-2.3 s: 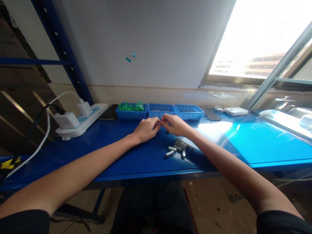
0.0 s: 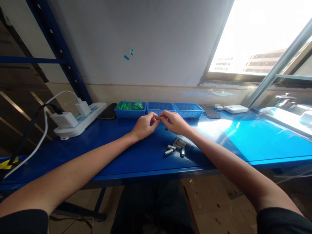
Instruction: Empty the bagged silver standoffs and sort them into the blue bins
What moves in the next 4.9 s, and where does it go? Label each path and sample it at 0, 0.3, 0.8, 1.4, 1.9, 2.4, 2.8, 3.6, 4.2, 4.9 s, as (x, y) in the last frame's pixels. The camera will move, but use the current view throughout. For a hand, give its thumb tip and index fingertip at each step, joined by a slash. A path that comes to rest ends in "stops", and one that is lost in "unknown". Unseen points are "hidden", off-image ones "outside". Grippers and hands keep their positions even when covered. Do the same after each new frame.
small silver standoff cap: (167, 129) (167, 129) (167, 129) (163, 127) (156, 123) (157, 120) (158, 119) hidden hidden hidden
small silver standoff cap: hidden hidden (178, 127) (178, 127) (178, 127) (178, 127) (178, 127) (178, 127) (170, 119) (159, 120)
left hand: (160, 121)/(158, 120) (158, 117)/(158, 122) (163, 130)/(163, 127) (163, 130)/(163, 127) (162, 128)/(159, 126) (160, 122)/(159, 119) (160, 118)/(158, 120) (164, 125)/(163, 128) (163, 127)/(162, 129) (160, 121)/(159, 122)
right hand: (161, 119)/(159, 119) (160, 122)/(158, 115) (186, 103)/(189, 98) (169, 128)/(163, 127) (159, 123)/(160, 123) (158, 120)/(161, 118) (162, 123)/(158, 119) (185, 113)/(187, 113) (170, 118)/(168, 121) (161, 122)/(159, 120)

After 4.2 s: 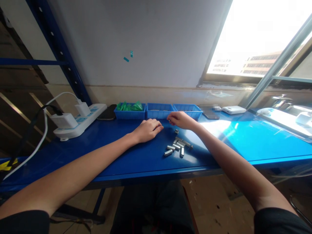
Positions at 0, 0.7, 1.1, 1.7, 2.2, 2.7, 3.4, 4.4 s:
small silver standoff cap: (169, 120) (158, 121) (159, 119) (157, 119) (164, 112) hidden hidden hidden
small silver standoff cap: (176, 131) (176, 131) (176, 131) (176, 131) (176, 131) (176, 131) (174, 126) (160, 125)
left hand: (163, 128)/(161, 129) (159, 121)/(158, 123) (159, 120)/(158, 125) (157, 118)/(156, 125) (160, 121)/(160, 125) (161, 123)/(162, 127) (162, 124)/(162, 128) (162, 128)/(159, 130)
right hand: (170, 119)/(167, 121) (161, 123)/(159, 121) (161, 120)/(159, 121) (159, 123)/(157, 118) (168, 111)/(167, 113) (182, 130)/(176, 127) (179, 127)/(174, 127) (164, 127)/(159, 127)

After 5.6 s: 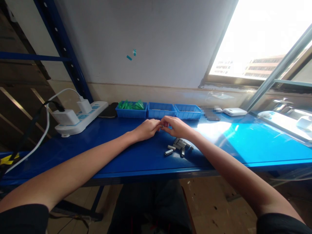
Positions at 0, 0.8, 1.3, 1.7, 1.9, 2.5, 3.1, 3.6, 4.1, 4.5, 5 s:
small silver standoff cap: (160, 125) (157, 135) (157, 135) (157, 135) (157, 135) (164, 125) (160, 124) (160, 123) hidden hidden hidden
small silver standoff cap: (175, 134) (175, 134) (175, 134) (175, 134) (175, 134) (175, 134) (175, 134) (175, 134) (175, 134) (175, 133) (164, 128)
left hand: (162, 126)/(161, 130) (161, 123)/(162, 128) (158, 149)/(163, 144) (160, 132)/(163, 130) (162, 134)/(165, 132) (163, 133)/(163, 128) (161, 128)/(160, 125) (162, 124)/(159, 126) (165, 135)/(167, 129) (164, 133)/(165, 129) (164, 133)/(164, 130)
right hand: (162, 129)/(163, 127) (165, 121)/(165, 122) (165, 127)/(163, 126) (167, 123)/(163, 122) (172, 119)/(168, 120) (165, 126)/(166, 125) (161, 128)/(161, 125) (161, 126)/(160, 125) (183, 112)/(185, 109) (177, 136)/(173, 134) (168, 128)/(164, 128)

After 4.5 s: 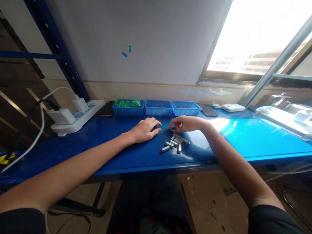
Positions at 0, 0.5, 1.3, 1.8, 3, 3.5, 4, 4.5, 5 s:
small silver standoff cap: (172, 129) (161, 125) (169, 112) (158, 120) (152, 112) (151, 112) (177, 97) hidden hidden
silver cylindrical standoff: (165, 149) (165, 149) (165, 149) (165, 149) (165, 149) (165, 149) (165, 149) (162, 135) (159, 121)
left hand: (161, 130)/(162, 126) (161, 130)/(161, 127) (159, 125)/(160, 121) (159, 126)/(160, 121) (157, 121)/(157, 112) (152, 110)/(153, 118) (167, 137)/(164, 134) (161, 135)/(157, 135) (159, 119)/(156, 124)
right hand: (175, 132)/(170, 131) (165, 125)/(161, 125) (175, 114)/(168, 112) (160, 121)/(161, 120) (154, 113)/(158, 120) (156, 119)/(155, 113) (181, 97)/(182, 92) (159, 121)/(156, 119) (161, 123)/(158, 121)

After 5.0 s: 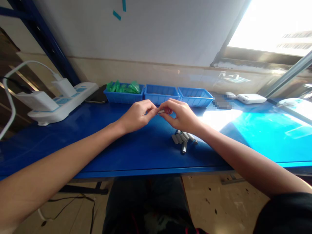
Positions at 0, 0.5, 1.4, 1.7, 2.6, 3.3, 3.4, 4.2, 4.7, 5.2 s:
left hand: (160, 109)/(156, 114) (158, 111)/(157, 109) (202, 142)/(197, 132) (194, 134)/(191, 131) (165, 106)/(164, 98) (163, 97)/(164, 102) (164, 98)/(163, 105) (167, 97)/(164, 106) stops
right hand: (161, 113)/(158, 111) (160, 107)/(161, 114) (175, 93)/(175, 91) (172, 98)/(170, 97) (166, 106)/(164, 107) (166, 104)/(165, 102) (166, 104)/(166, 106) (168, 103)/(166, 106) (168, 100)/(164, 98) (168, 102)/(163, 100)

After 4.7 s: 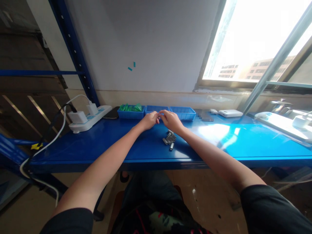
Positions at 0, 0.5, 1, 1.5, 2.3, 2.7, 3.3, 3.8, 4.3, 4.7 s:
silver cylindrical standoff: hidden hidden hidden hidden (169, 131) (160, 116) stops
left hand: (160, 113)/(159, 120) (160, 112)/(159, 120) (160, 112)/(159, 120) (161, 110)/(160, 118) (168, 131)/(169, 131) (159, 116)/(159, 116) (161, 115)/(162, 111) (164, 114)/(161, 118) (161, 117)/(160, 117) (161, 111)/(159, 119)
right hand: (160, 115)/(159, 115) (161, 117)/(158, 116) (161, 115)/(162, 118) (161, 114)/(161, 115) (180, 105)/(182, 104) (163, 115)/(161, 115) (161, 112)/(160, 119) (164, 109)/(160, 115) (164, 113)/(163, 121) (163, 113)/(165, 121)

